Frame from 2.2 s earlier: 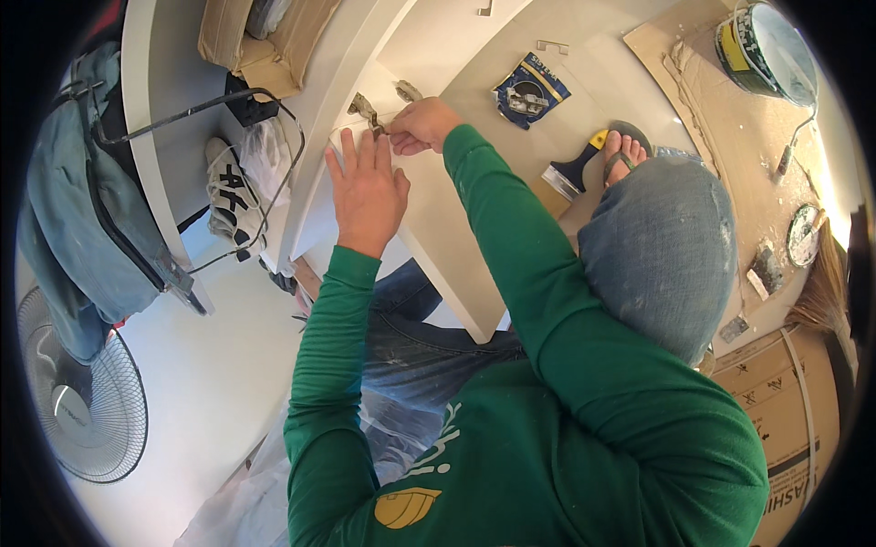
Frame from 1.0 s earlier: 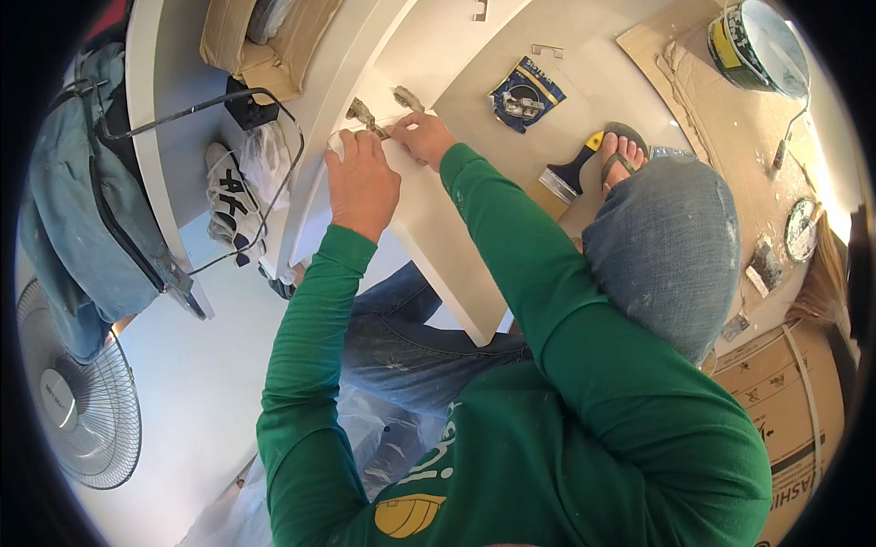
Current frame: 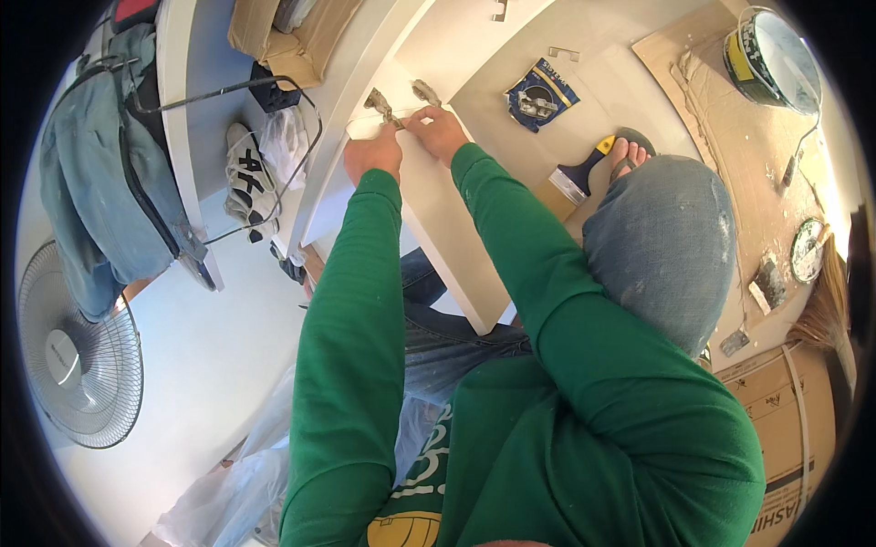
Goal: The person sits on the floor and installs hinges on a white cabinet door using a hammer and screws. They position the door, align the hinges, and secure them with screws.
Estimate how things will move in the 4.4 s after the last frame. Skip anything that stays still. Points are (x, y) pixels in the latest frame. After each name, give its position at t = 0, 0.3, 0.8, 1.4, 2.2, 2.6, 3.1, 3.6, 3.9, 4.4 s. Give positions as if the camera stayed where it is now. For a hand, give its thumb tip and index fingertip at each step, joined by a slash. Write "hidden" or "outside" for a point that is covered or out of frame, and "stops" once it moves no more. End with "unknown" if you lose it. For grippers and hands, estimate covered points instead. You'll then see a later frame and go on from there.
white cabinet door: (441, 223) (439, 223) (443, 221) (439, 222) (453, 209) (446, 206) (444, 202) (455, 207) (453, 215) (460, 214)
metal cabinet handle: (501, 10) (501, 10) (501, 10) (501, 10) (501, 10) (511, 44) (467, 102) (488, 107) (414, 128) (413, 130)
left hand: (393, 125)/(378, 138) (385, 127)/(373, 139) (381, 116)/(382, 132) (363, 116)/(379, 128) (367, 116)/(393, 128) (371, 115)/(400, 128) (369, 117)/(398, 129) (379, 113)/(403, 128) (389, 128)/(372, 125) (412, 97)/(423, 111)
right hand: (401, 123)/(408, 128) (401, 115)/(409, 123) (415, 117)/(436, 114) (392, 117)/(433, 101) (491, 29)/(517, 34) (523, 29)/(533, 38) (488, 107)/(496, 95) (496, 113)/(500, 115) (439, 112)/(445, 119) (442, 99)/(442, 109)

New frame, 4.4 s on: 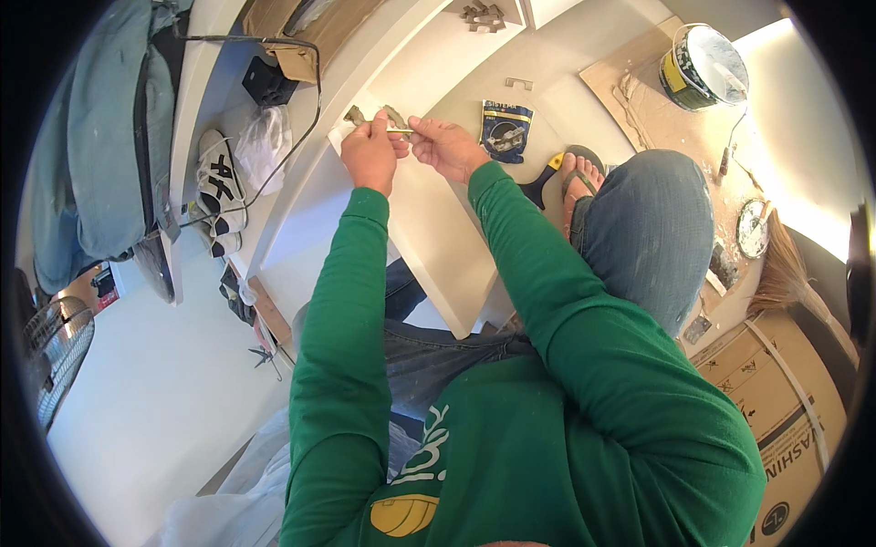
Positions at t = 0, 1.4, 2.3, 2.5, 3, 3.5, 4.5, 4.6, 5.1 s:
white cabinet door: (428, 226) (414, 211) (413, 213) (412, 213) (410, 214) (413, 216) stops
metal cabinet handle: (400, 131) (409, 135) (410, 136) (411, 136) (408, 131) (407, 133) (411, 137) (417, 137) (410, 135)
left hand: (389, 113)/(396, 128) (387, 153)/(389, 134) (385, 151)/(384, 129) (384, 151)/(384, 129) (384, 151)/(383, 128) (383, 150)/(380, 128) (371, 147)/(370, 128) stops
right hand: (415, 118)/(413, 128) (413, 140)/(416, 143) (411, 140)/(416, 143) (407, 143)/(414, 145) (413, 149)/(410, 141) (419, 142)/(409, 133) (418, 158)/(410, 141) (423, 158)/(417, 138) (417, 154)/(410, 145)

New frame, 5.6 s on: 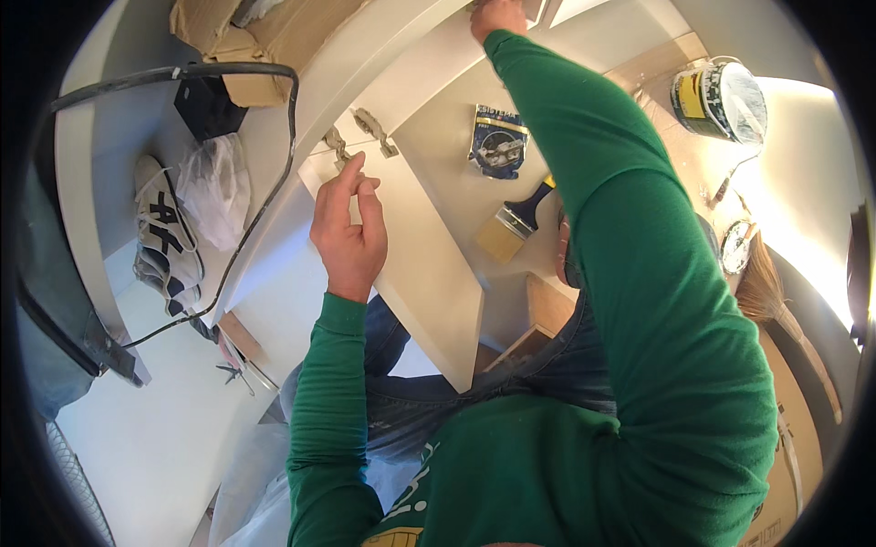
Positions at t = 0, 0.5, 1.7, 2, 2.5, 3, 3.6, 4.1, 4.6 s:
white cabinet door: (408, 253) (407, 252) (405, 271) (405, 273) (411, 274) stops
left hand: (363, 187)/(360, 156) (363, 187)/(359, 157) (336, 186)/(327, 154) (338, 187)/(327, 156) stops
right hand: outside (460, 12)/(471, 10) (316, 107)/(311, 115) (307, 112)/(311, 119) (313, 115)/(316, 121) (311, 120)/(315, 126) (306, 123)/(315, 120) (317, 125)/(314, 117) (321, 115)/(318, 119)

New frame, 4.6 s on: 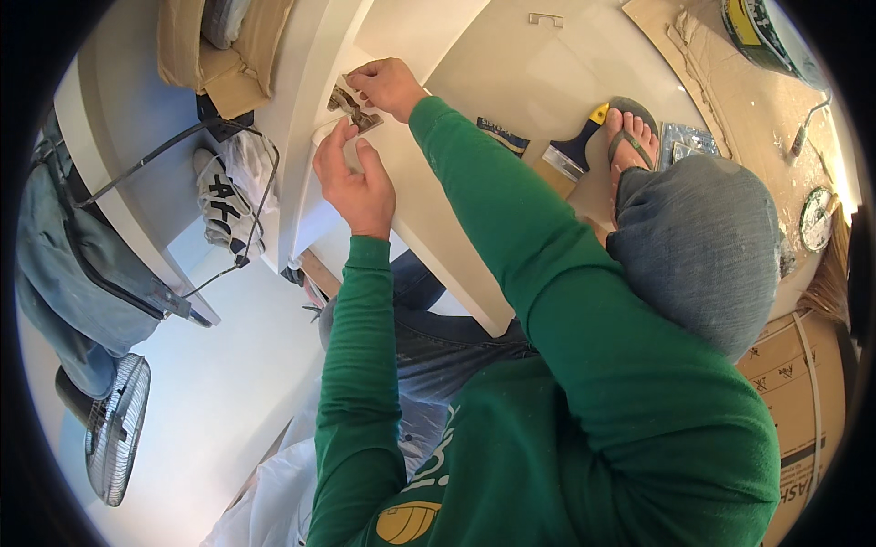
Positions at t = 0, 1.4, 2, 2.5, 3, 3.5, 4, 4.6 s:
white cabinet door: (435, 222) (436, 220) (434, 221) (434, 222) (435, 224) (443, 214) (459, 214) (459, 215)
right hand: (345, 82)/(347, 85) (346, 103)/(348, 104) (341, 110)/(336, 93) (342, 113)/(344, 81) (340, 94)/(339, 97) (338, 91)/(354, 92) (335, 88)/(349, 89) (335, 84)/(345, 94)

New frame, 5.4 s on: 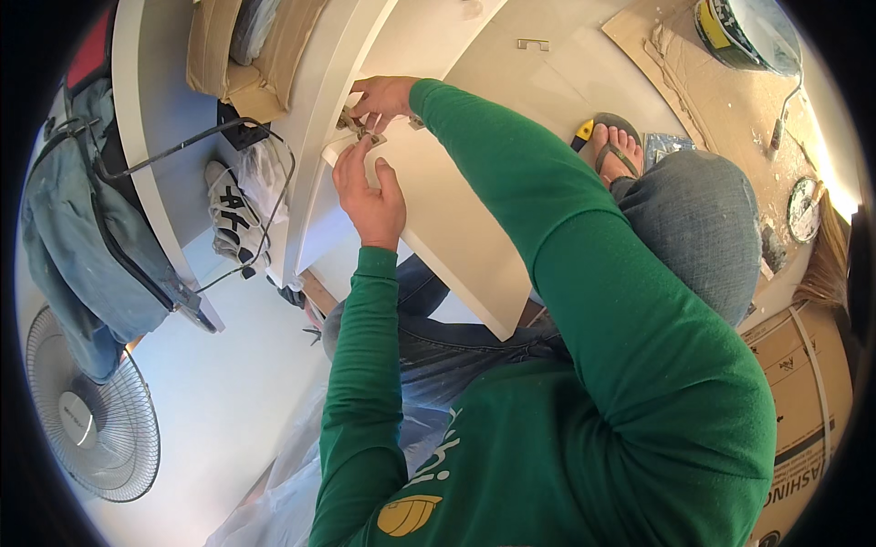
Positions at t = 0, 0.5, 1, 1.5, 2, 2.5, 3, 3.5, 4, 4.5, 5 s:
small dark screwdriver bit: hidden hidden hidden hidden (356, 86) (346, 110) (350, 92) (346, 104) (352, 102) (347, 107) (344, 109)
right hand: (348, 115)/(339, 105) (334, 109)/(358, 113) (334, 106)/(354, 114) (338, 108)/(351, 110) (346, 93)/(356, 103) (345, 107)/(346, 112) (341, 101)/(351, 104) (346, 112)/(349, 110) stops

